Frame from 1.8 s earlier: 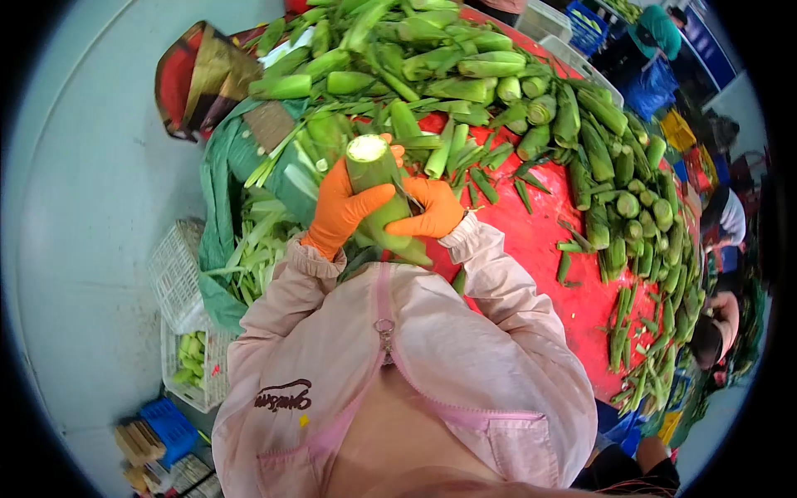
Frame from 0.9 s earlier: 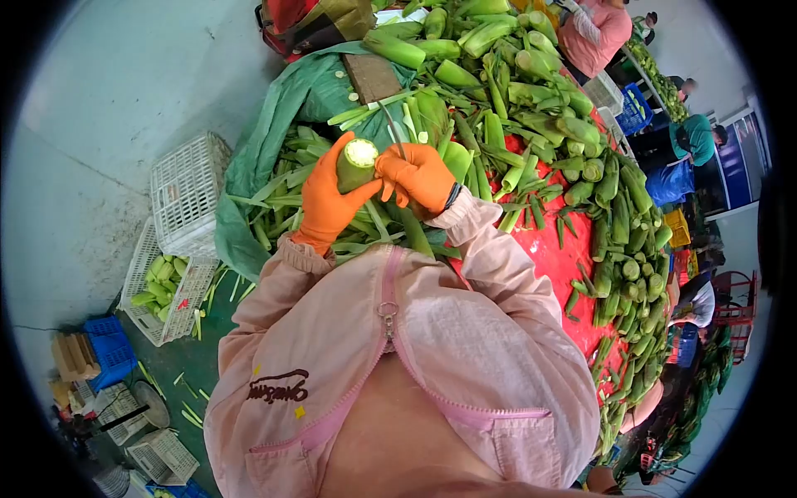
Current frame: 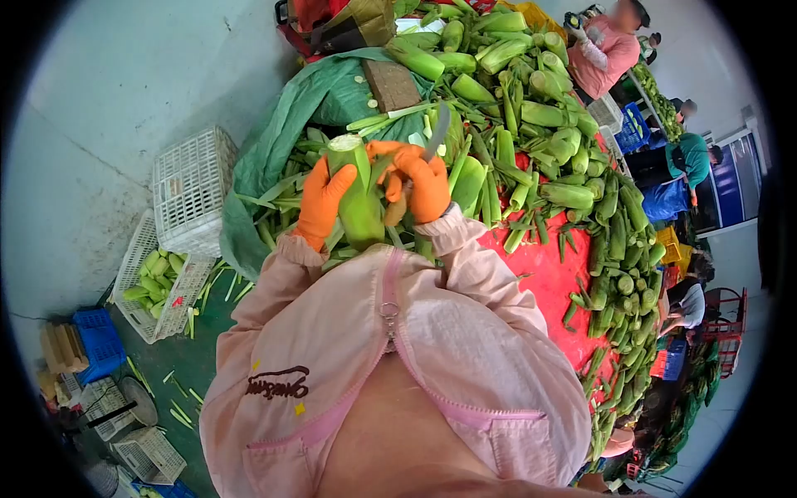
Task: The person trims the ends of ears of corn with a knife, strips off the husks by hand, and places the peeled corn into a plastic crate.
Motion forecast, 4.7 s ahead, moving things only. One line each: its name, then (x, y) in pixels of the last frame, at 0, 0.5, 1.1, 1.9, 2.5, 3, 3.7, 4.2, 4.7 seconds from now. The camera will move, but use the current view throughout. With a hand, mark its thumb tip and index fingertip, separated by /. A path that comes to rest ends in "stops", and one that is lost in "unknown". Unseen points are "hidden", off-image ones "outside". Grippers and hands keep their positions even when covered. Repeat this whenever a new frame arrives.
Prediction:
small knife with wooden handle: (426, 157) (418, 191) (385, 153) (392, 203) (370, 153) (381, 154) (423, 164) (386, 148) (397, 146)
ear of corn: (355, 189) (319, 182) (338, 206) (329, 175) (329, 173) (346, 183) (338, 159) (331, 166) (348, 172)
left hand: (349, 167)/(355, 143) (285, 136)/(309, 119) (346, 185)/(353, 149) (288, 131)/(326, 126) (312, 130)/(320, 126) (330, 142)/(334, 131) (322, 130)/(334, 129) (337, 141)/(320, 132) (340, 148)/(337, 127)
right hand: (404, 155)/(391, 170) (382, 152)/(378, 156) (363, 163)/(368, 181) (363, 222)/(359, 233) (338, 154)/(356, 155) (365, 159)/(361, 169) (409, 161)/(402, 174) (354, 143)/(361, 146) (376, 138)/(375, 151)

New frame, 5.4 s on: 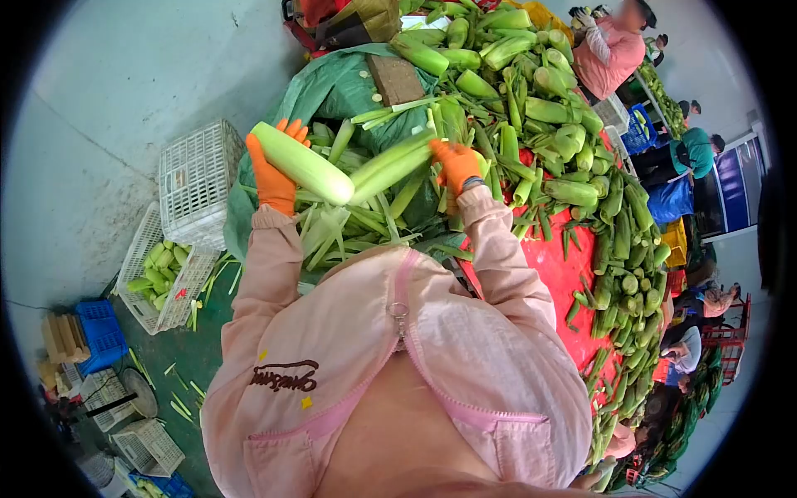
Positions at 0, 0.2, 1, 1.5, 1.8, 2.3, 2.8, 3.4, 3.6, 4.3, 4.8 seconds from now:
small knife with wooden handle: (446, 156) (445, 138) (380, 207) (383, 216) (385, 219) (384, 226) (379, 225) (377, 226) (376, 227) (359, 231) (373, 226)
ear of corn: (303, 164) (307, 164) (365, 193) (366, 207) (366, 206) (374, 213) (371, 212) (367, 214) (367, 213) (355, 219) (323, 221)
left hand: (247, 137)/(287, 119) (288, 132)/(298, 115) (384, 207)/(369, 183) (375, 226)/(377, 201) (381, 223)/(377, 205) (380, 228)/(374, 209) (387, 227)/(375, 212) (374, 232)/(375, 219) (381, 229)/(371, 213) (368, 237)/(364, 222) (343, 228)/(331, 202)
right hand: (438, 142)/(436, 153) (423, 127)/(418, 129) (390, 214)/(390, 207) (392, 218)/(381, 202) (395, 223)/(395, 217) (391, 221)/(386, 211) (388, 229)/(387, 218) (389, 232)/(383, 222) (385, 231)/(383, 223) (368, 233)/(369, 222) (372, 214)/(372, 220)

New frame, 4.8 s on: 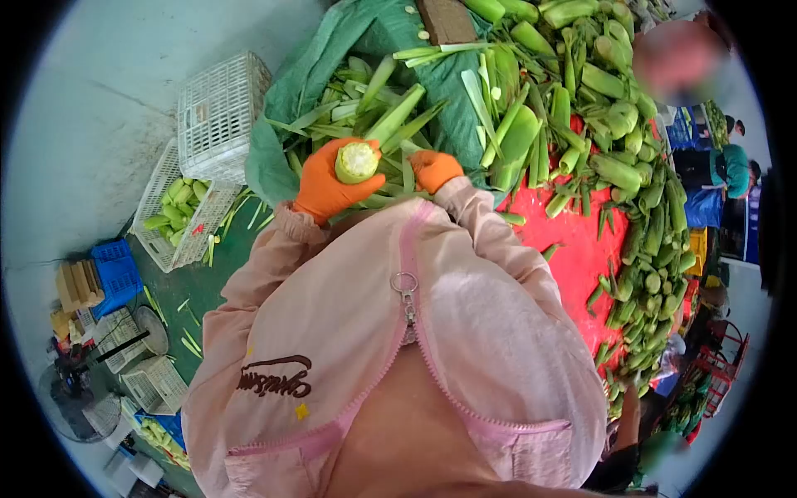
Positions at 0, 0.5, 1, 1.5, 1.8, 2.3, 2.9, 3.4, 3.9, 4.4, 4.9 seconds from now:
small knife with wooden handle: (410, 172) (492, 148) (537, 197) (557, 214) (595, 226) (619, 260) (548, 329) (491, 373) (567, 332) (594, 202) (596, 191)
ear of corn: (356, 163) (418, 122) (540, 177) (554, 196) (587, 211) (598, 248) (549, 308) (518, 385) hidden hidden hidden
left hand: (378, 174)/(367, 142) (441, 149)/(448, 102) (564, 176)/(573, 154) (580, 175)/(557, 187) (605, 182)/(591, 201) (639, 231)/(620, 250) (626, 257)/(617, 258) (585, 268)/(574, 275) (582, 203)/(577, 213) (559, 156)/(554, 165) (544, 154)/(537, 160)
right hand: (410, 159)/(409, 165) (470, 138)/(452, 133) (506, 191)/(531, 161) (532, 215)/(557, 179) (575, 216)/(589, 187) (601, 255)/(596, 242) (562, 318)/(556, 295) (504, 395)/(509, 378) (579, 320)/(581, 302) (623, 181)/(609, 184) (623, 175)/(609, 175)

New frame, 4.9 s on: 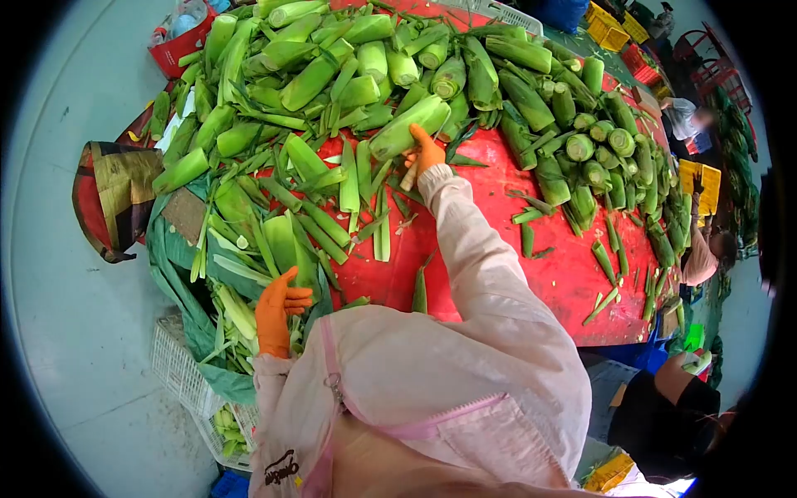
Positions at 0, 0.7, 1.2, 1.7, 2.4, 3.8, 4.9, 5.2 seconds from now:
small knife with wooden handle: (411, 172) (321, 244) (226, 300) (208, 305) (184, 371) (193, 329) (199, 343) (186, 347)
ear of corn: (408, 127) (262, 276) (225, 317) (179, 354) (193, 340) (184, 355) (179, 359) (188, 374)
left hand: (277, 279)/(293, 272) (286, 284)/(250, 246) (246, 323)/(208, 298) (181, 351)/(167, 331) (159, 345)/(168, 327) (179, 358)/(169, 336) (151, 352)/(157, 334) (166, 368)/(163, 340)
right hand: (414, 126)/(409, 137) (289, 253)/(304, 278) (230, 316)/(244, 319) (206, 321)/(213, 325) (192, 392)/(203, 393) (187, 338)/(192, 339) (171, 357)/(176, 321) (180, 370)/(185, 350)

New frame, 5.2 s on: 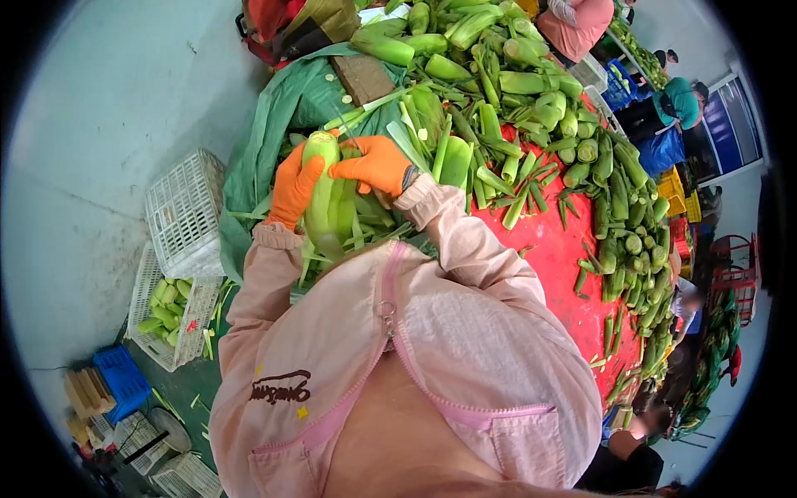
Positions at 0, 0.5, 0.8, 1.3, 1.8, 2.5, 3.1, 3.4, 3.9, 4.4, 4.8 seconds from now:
small knife with wooden handle: (359, 157) (381, 151) (376, 159) (410, 133) (329, 131) (408, 109) (432, 113) (439, 121) (394, 209) (351, 198) (344, 222)
ear of corn: (324, 184) (341, 181) (334, 174) (290, 162) (329, 152) (367, 152) (379, 150) (391, 157) (334, 160) (338, 199) (332, 232)
left hand: (319, 155)/(326, 132) (338, 163)/(337, 142) (342, 161)/(334, 141) (287, 140)/(281, 123) (349, 159)/(329, 116) (369, 207)/(342, 142) (361, 203)/(354, 154) (348, 219)/(357, 177) (349, 177)/(336, 126) (355, 221)/(343, 185) (349, 249)/(337, 222)
right hand: (330, 171)/(335, 162) (361, 160)/(358, 162) (358, 168)/(353, 171) (385, 138)/(394, 127) (315, 168)/(326, 125) (367, 124)/(378, 119) (400, 115)/(397, 115) (422, 100)/(404, 109) (382, 175)/(353, 201) (366, 198)/(354, 178) (350, 217)/(333, 199)

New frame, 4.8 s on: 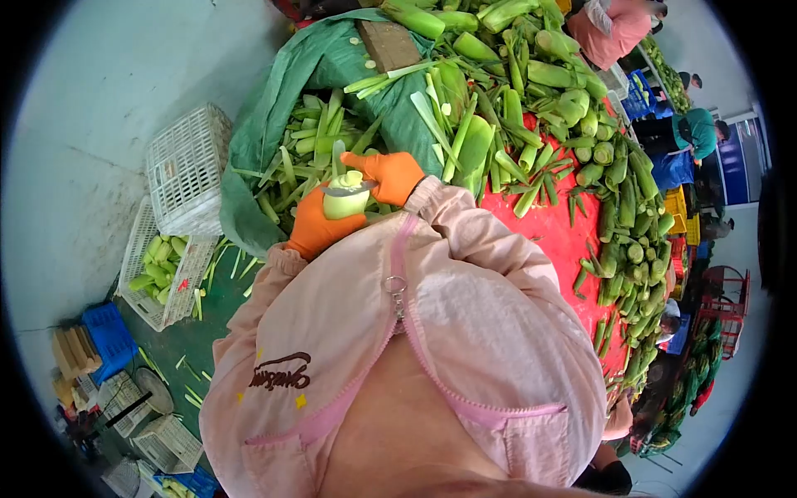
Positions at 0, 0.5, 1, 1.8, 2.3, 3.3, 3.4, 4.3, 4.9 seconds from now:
small knife with wooden handle: (359, 188) (386, 155) (536, 302) (562, 313) (616, 233) (582, 223) (581, 207) (476, 145) (438, 154)
ear of corn: (346, 197) (332, 161) (542, 275) hidden hidden hidden hidden hidden hidden
ear of corn: (609, 222) (609, 222) (609, 222) (609, 222) (609, 222) (632, 203) (631, 192) (474, 167) (394, 165)
left hand: (363, 217)/(352, 187) (335, 142)/(339, 117) (502, 184)/(501, 192) (504, 193)/(505, 204) (448, 165)/(449, 169) (539, 182)/(552, 149) (553, 194)/(588, 164) (437, 179)/(422, 124) (381, 153)/(380, 134)
right hand: (365, 183)/(349, 163) (376, 167)/(366, 151) (527, 288)/(513, 279) (582, 303)/(573, 298) (610, 227)/(611, 232) (581, 210)/(566, 217) (573, 200)/(558, 210) (454, 153)/(453, 172) (412, 151)/(407, 158)

